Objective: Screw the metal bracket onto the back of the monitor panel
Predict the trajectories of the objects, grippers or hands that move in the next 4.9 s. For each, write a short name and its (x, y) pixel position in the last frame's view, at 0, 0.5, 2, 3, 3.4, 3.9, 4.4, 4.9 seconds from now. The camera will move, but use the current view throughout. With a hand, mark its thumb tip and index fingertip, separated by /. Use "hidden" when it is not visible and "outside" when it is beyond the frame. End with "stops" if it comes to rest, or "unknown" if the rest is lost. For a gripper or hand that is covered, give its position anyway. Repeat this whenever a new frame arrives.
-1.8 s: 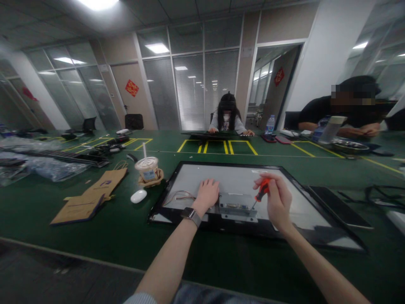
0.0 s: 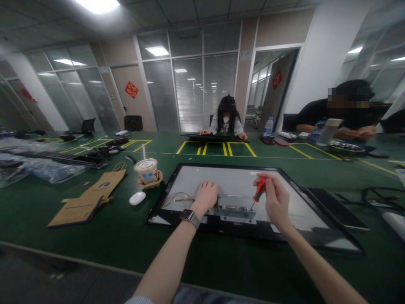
left hand: (217, 190)/(217, 185) (216, 190)/(217, 185) (216, 190)/(217, 186) (216, 190)/(217, 184) (216, 190)/(217, 185) (216, 190)/(217, 185) (216, 190)/(217, 185) (207, 183)/(213, 175)
right hand: (267, 178)/(257, 176) (263, 178)/(258, 174) (256, 182)/(251, 181) (258, 178)/(255, 177) (258, 179)/(253, 179) (258, 178)/(253, 175) (260, 181)/(252, 178) (260, 181)/(256, 178)

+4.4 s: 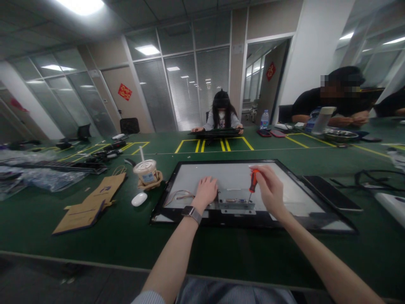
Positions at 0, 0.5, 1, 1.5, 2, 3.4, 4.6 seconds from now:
left hand: (216, 186)/(216, 181) (207, 179)/(212, 171) (215, 177)/(216, 183) unknown
right hand: (256, 173)/(249, 171) (257, 173)/(253, 170) (259, 177)/(250, 174) (260, 176)/(251, 171) (253, 175)/(249, 171) (253, 174)/(250, 169) (261, 165)/(256, 171)

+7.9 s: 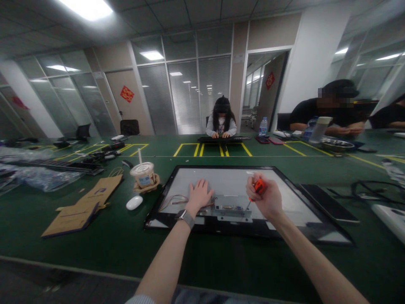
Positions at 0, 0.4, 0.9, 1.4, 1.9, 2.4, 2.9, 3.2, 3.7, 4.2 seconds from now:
right hand: (258, 177)/(259, 184) (252, 177)/(253, 186) (252, 180)/(254, 188) (252, 177)/(250, 189) (249, 178)/(244, 176) (257, 180)/(246, 174) (254, 180)/(246, 175) (248, 181)/(246, 172) (252, 181)/(247, 173) (254, 180)/(248, 176)

